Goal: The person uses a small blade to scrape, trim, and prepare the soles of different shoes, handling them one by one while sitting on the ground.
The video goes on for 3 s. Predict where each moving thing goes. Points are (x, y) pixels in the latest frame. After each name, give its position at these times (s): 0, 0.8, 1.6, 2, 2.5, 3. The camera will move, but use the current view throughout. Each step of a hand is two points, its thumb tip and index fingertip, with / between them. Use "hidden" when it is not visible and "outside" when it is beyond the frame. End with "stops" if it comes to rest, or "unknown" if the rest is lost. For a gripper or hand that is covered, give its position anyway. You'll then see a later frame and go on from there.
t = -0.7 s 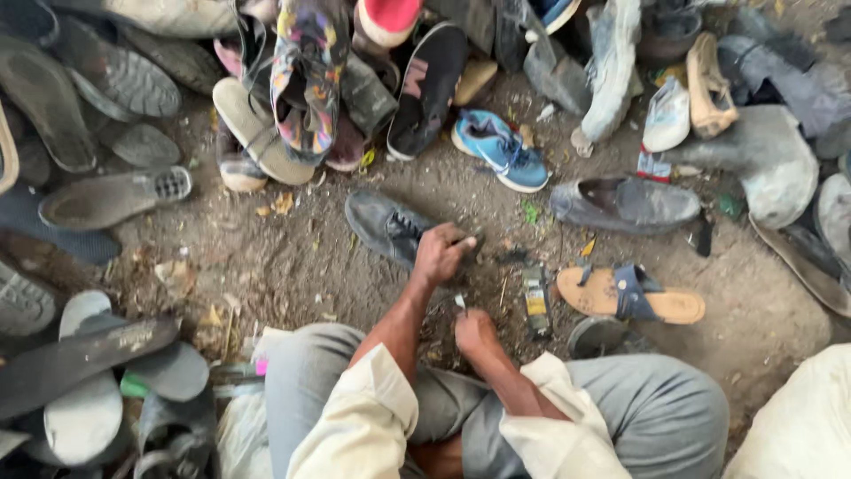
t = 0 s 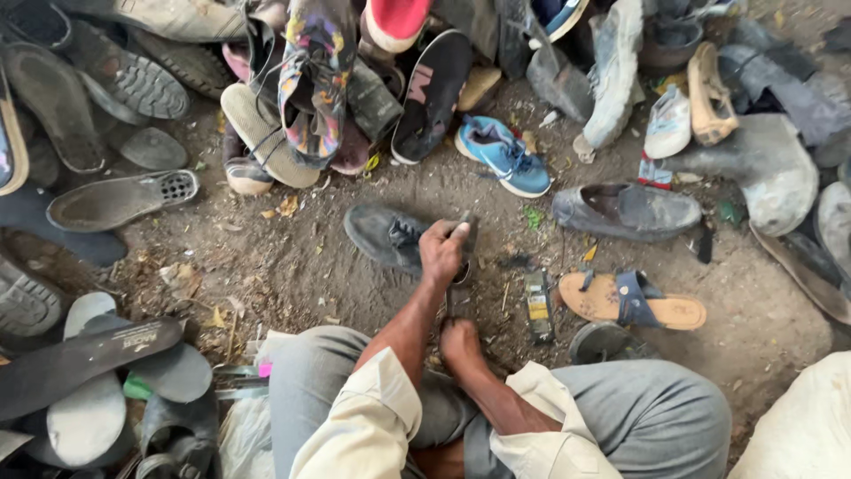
dark grey lace-up shoe: (399, 239) (398, 267) (403, 255) (405, 255) (407, 250) (410, 263)
small metal blade: (448, 306) (468, 258) (461, 252) (457, 274) (457, 267) (445, 303)
left hand: (467, 223)/(462, 226) (465, 256)/(454, 247) (461, 229)/(445, 232) (458, 225)/(447, 231) (459, 223)/(442, 232) (455, 215)/(439, 225)
right hand: (448, 314)/(446, 326) (470, 267)/(467, 280) (461, 263)/(455, 276) (456, 285)/(454, 295) (456, 273)/(452, 284) (443, 304)/(439, 319)

